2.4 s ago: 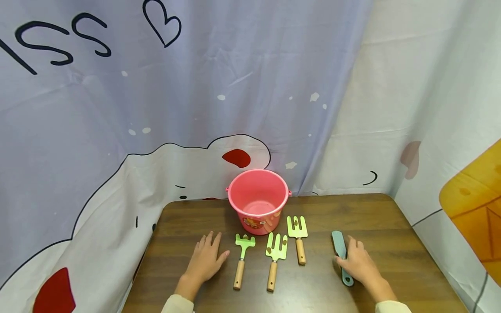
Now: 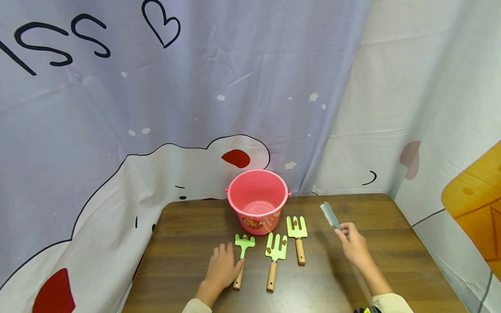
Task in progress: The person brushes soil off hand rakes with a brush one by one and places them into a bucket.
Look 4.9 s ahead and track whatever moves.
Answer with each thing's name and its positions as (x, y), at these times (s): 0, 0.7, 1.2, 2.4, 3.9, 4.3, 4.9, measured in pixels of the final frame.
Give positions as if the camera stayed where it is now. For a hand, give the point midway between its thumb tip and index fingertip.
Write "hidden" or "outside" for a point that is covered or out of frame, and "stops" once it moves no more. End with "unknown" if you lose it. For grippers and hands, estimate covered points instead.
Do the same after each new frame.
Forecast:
teal scrub brush: (337, 225) (337, 227) (337, 228) (335, 233) (329, 229) (328, 229) (324, 228)
small green hand rake with wooden handle: (242, 259) (242, 259) (242, 258) (243, 256) (270, 255) (277, 246) (287, 237)
left hand: (237, 249) (241, 255) (241, 255) (246, 258) (273, 259) (281, 251) (290, 241)
right hand: (337, 228) (336, 230) (337, 231) (336, 235) (330, 231) (327, 231) (322, 227)

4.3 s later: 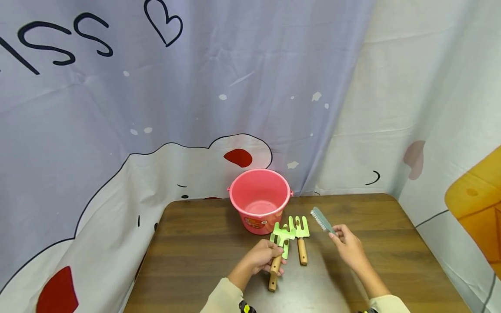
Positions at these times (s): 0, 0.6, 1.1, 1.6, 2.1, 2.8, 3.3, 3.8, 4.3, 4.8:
teal scrub brush: (330, 229) (327, 228) (323, 226) (319, 227) (319, 224) (321, 220) (321, 220) (323, 218) (318, 225) (318, 225)
small green hand rake with wooden handle: (279, 246) (289, 237) (294, 232) stops
left hand: (283, 251) (292, 241) (297, 235) stops
right hand: (329, 231) (324, 227) (321, 225) (318, 226) (319, 224) (320, 221) (321, 219) (322, 218) (316, 224) (316, 224)

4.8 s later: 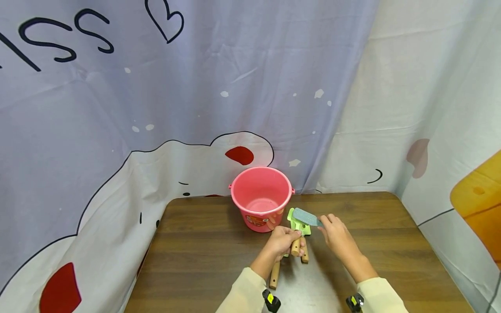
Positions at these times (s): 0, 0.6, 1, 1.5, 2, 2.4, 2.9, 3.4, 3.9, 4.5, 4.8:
teal scrub brush: (319, 223) (325, 215) (322, 224) (320, 225) (327, 217) (319, 222) (315, 225) (320, 218) (329, 214) stops
small green hand rake with wooden handle: (297, 231) (297, 232) (297, 232) (296, 231) (296, 232) (297, 232) (297, 233) (297, 234) (292, 232) (285, 232) (285, 233)
left hand: (301, 234) (301, 235) (301, 234) (301, 235) (299, 235) (301, 235) (301, 236) (301, 237) (295, 234) (287, 232) (286, 232)
right hand: (317, 223) (323, 215) (321, 223) (319, 224) (326, 217) (318, 222) (314, 226) (319, 218) (328, 214) stops

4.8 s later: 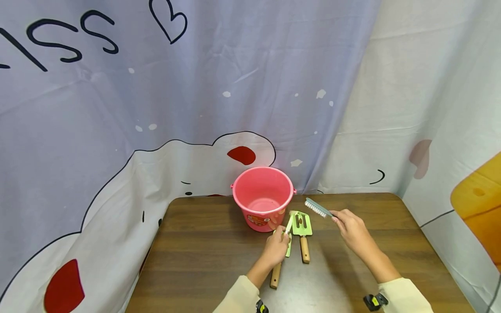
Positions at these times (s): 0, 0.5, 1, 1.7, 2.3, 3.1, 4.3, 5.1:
teal scrub brush: (330, 214) (327, 215) (323, 221) (324, 222) (326, 215) (320, 221) (325, 219) (324, 219)
small green hand rake with wooden handle: (287, 233) (287, 234) (292, 238) (295, 238) stops
left hand: (287, 231) (288, 236) (292, 241) (295, 242) stops
right hand: (329, 214) (327, 214) (322, 220) (325, 222) (326, 216) (320, 221) (327, 220) (324, 218)

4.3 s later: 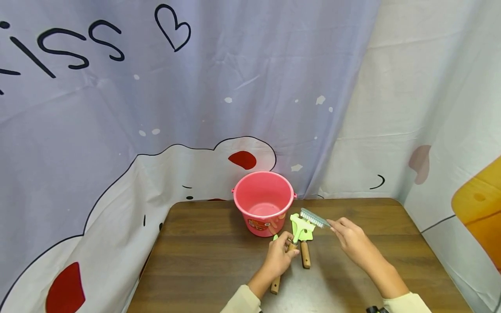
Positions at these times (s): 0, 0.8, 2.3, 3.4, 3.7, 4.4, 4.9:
teal scrub brush: (326, 223) (325, 223) (344, 233) (343, 236) stops
small green hand rake with wooden handle: (295, 241) (297, 244) (272, 226) (254, 198) (256, 197) (262, 194) (267, 196)
left hand: (296, 245) (297, 248) (275, 228) (254, 199) (256, 199) (261, 194) (256, 193)
right hand: (327, 224) (324, 222) (343, 233) (344, 236) stops

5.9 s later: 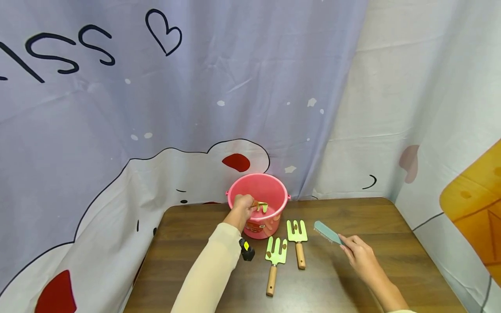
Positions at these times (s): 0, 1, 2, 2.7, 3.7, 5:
left hand: (251, 198) (253, 197) (254, 186) (264, 205) (272, 252) (273, 271)

